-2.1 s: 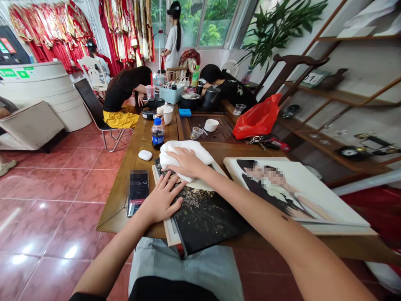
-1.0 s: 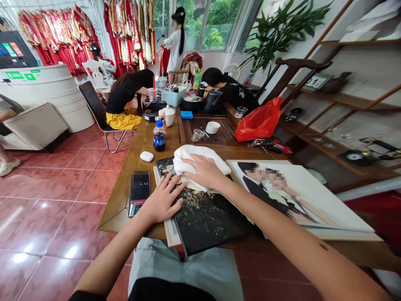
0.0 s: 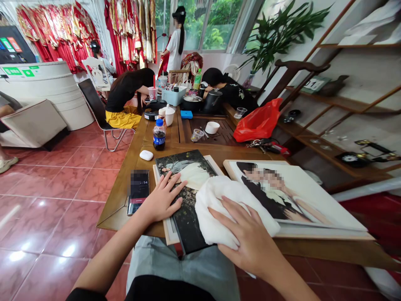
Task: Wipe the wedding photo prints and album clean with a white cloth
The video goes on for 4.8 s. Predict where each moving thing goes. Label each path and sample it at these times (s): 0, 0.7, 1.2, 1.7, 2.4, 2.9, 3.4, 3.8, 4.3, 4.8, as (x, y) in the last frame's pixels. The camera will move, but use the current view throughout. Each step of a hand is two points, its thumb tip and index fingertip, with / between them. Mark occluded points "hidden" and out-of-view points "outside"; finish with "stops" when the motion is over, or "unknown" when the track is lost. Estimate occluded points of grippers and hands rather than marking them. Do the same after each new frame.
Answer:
white cloth: (232, 213) (229, 208) (220, 197) (228, 191) (217, 221) (232, 203) (207, 168) (194, 159) (189, 159) (195, 160)
right hand: (221, 240)/(206, 212) (213, 235)/(201, 206) (205, 221)/(194, 196) (210, 204)/(203, 184) (203, 259)/(191, 222) (215, 220)/(205, 197) (190, 176)/(188, 160) (174, 166)/(175, 153) (171, 166)/(171, 153) (179, 168)/(177, 156)

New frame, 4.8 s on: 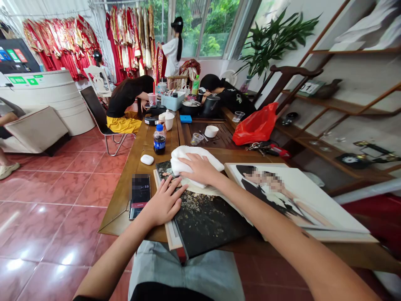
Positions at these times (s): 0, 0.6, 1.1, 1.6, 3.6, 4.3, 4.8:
white cloth: (195, 164) (205, 169) (231, 209) (325, 198) (304, 199) stops
dark wedding photo print with white back and stand: (197, 203) (197, 203) (197, 203) (197, 203) (201, 199) (258, 190) (241, 214)
left hand: (181, 200)/(188, 186) (181, 200)/(188, 186) (180, 200)/(188, 186) (180, 198)/(187, 185) (187, 158)/(186, 153) (195, 129)/(196, 123) (172, 146)/(167, 135)
right hand: (179, 172)/(177, 160) (189, 175)/(187, 162) (221, 233)/(206, 208) (311, 216)/(319, 193) (226, 244)/(216, 257) (278, 253)/(269, 250) unknown

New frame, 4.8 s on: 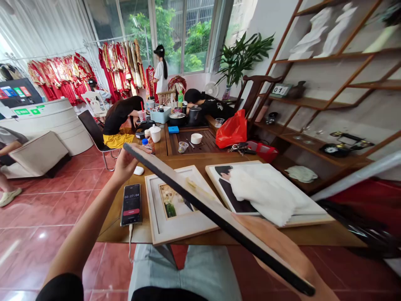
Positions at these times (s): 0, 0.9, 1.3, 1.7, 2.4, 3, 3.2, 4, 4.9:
white cloth: (266, 191) (266, 191) (266, 191) (266, 191) (266, 191) (266, 191) (266, 191) (258, 187) (207, 211)
dark wedding photo print with white back and stand: (197, 205) (191, 207) (189, 202) (185, 199) stops
left hand: (145, 159)/(141, 151) (148, 171)/(154, 167) (156, 162)/(163, 162) (162, 162)/(165, 163) (164, 162)/(166, 162) (163, 165)/(166, 168) (167, 168)/(169, 164) (176, 217)/(179, 186) (171, 193)/(176, 184)

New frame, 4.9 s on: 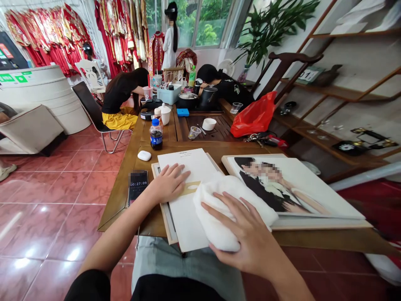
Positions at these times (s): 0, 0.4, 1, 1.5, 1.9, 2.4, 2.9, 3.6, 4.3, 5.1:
white cloth: (231, 209) (212, 215) (240, 212) (211, 215) (237, 209) (210, 213) (229, 208) (238, 210) (224, 211) (219, 216)
right hand: (216, 237)/(203, 205) (202, 257)/(181, 219) (222, 238)/(211, 210) (200, 254)/(182, 216) (215, 231)/(206, 204) (196, 250)/(181, 215) (206, 234)/(198, 207) (213, 231)/(207, 205) (201, 239)/(194, 209) (201, 247)/(190, 214)

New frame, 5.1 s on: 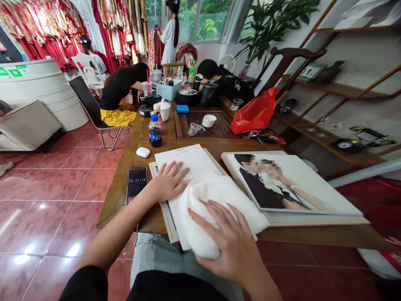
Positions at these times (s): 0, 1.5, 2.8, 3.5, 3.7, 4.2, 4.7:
white cloth: (218, 213) (209, 214) (231, 205) (232, 198) (229, 194) (200, 161) (182, 159)
left hand: (188, 183)/(189, 169) (187, 184)/(188, 170) (187, 184)/(189, 169) (206, 220)/(213, 206) (208, 228)/(218, 207) (207, 227)/(219, 213) (206, 226)/(219, 213)
right hand: (200, 244)/(189, 211) (191, 252)/(178, 216) (217, 218)/(220, 194) (219, 203)/(221, 182) (218, 193)/(219, 173) (180, 176)/(178, 160) (173, 183)/(164, 164)

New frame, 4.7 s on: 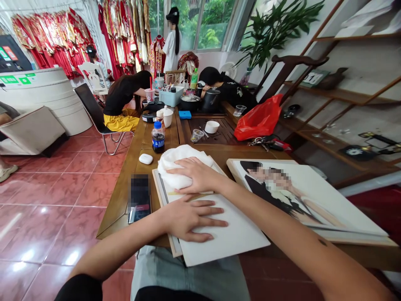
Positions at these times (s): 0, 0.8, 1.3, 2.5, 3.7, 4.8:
white cloth: (186, 166) (178, 168) (203, 160) (195, 167) (217, 174) (215, 221)
left hand: (213, 240)/(226, 226) (212, 240)/(226, 225) (213, 241)/(226, 226) (212, 241)/(225, 225) (171, 200)/(167, 182) (187, 185)/(184, 170)
right hand: (177, 192)/(167, 172) (171, 194)/(161, 178) (193, 178)/(186, 164) (186, 195)/(178, 177) (211, 187)/(204, 166) (201, 269)/(185, 231)

